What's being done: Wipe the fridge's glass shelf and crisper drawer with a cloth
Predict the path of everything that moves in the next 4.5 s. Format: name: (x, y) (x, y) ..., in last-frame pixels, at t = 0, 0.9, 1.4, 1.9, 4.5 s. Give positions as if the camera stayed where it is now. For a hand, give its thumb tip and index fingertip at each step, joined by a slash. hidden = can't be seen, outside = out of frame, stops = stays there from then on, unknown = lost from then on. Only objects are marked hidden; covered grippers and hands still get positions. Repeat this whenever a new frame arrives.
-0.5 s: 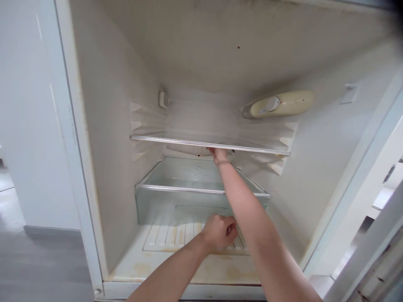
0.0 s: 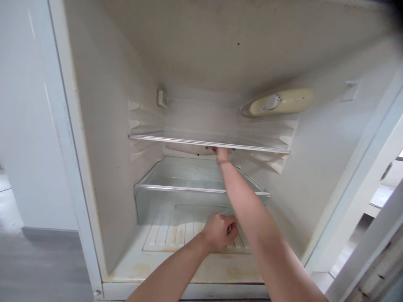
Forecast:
white cleaning cloth: (210, 148) (186, 148) (190, 149) (194, 149) (194, 152)
right hand: (216, 138)/(214, 139) (196, 143)/(195, 140) unknown

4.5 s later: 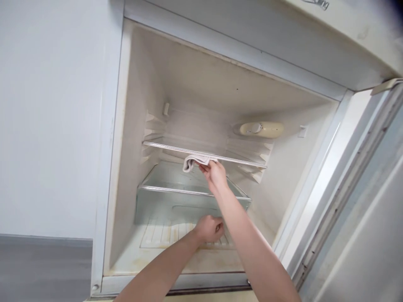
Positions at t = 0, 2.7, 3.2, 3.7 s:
white cleaning cloth: (195, 160) (166, 155) (180, 160) (214, 163)
right hand: (205, 161)/(206, 156) (167, 156)/(168, 151) (181, 164)/(179, 158) (205, 164)/(211, 157)

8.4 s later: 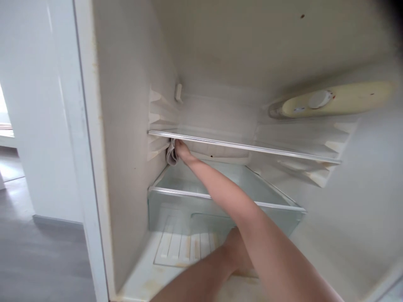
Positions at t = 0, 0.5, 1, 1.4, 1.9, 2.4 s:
white cleaning cloth: (172, 153) (168, 155) (175, 161) (247, 157) (252, 157) hidden
right hand: (176, 138)/(171, 139) (167, 139)/(167, 142) (175, 156)/(172, 148) (248, 159)/(245, 158) (254, 159)/(251, 157) unknown

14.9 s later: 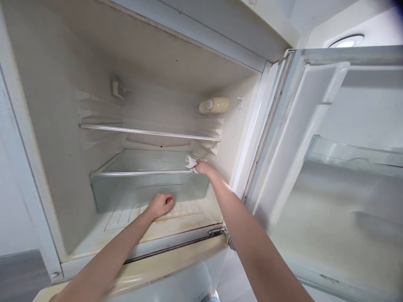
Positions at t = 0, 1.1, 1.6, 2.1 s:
white cleaning cloth: hidden (115, 176) (181, 190) hidden

